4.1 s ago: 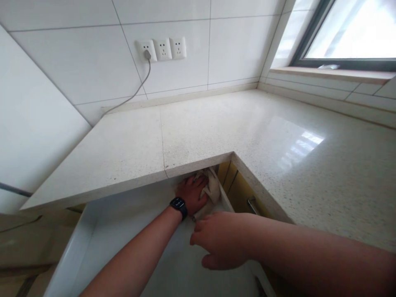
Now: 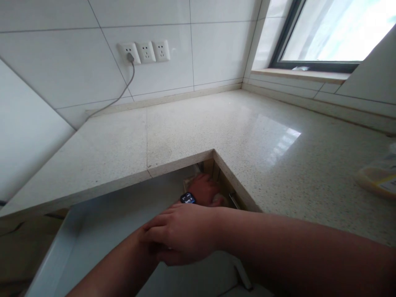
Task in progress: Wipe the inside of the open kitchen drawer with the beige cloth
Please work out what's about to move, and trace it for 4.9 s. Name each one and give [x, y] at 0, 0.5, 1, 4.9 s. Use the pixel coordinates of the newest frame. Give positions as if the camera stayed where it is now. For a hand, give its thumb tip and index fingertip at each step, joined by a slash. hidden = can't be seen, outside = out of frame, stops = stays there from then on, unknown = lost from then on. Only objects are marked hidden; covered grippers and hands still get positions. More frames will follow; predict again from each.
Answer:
right hand: [156, 260]/[144, 243] [162, 269]/[152, 258] [160, 246]/[156, 234] [145, 258]/[158, 247]

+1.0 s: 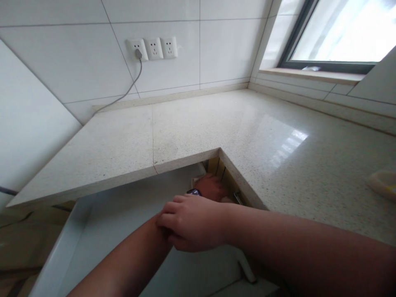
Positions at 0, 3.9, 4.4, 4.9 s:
right hand: [168, 241]/[164, 228] [156, 251]/[167, 241] [158, 255]/[167, 240] [153, 274]/[163, 249]

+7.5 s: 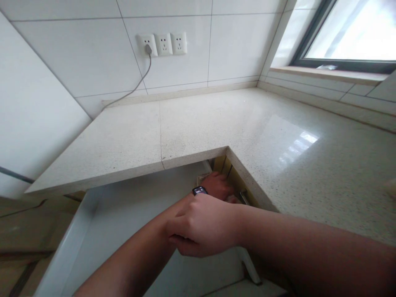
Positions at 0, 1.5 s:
beige cloth: [218, 188] [214, 253]
left hand: [233, 199]/[228, 194] [197, 273]/[215, 241]

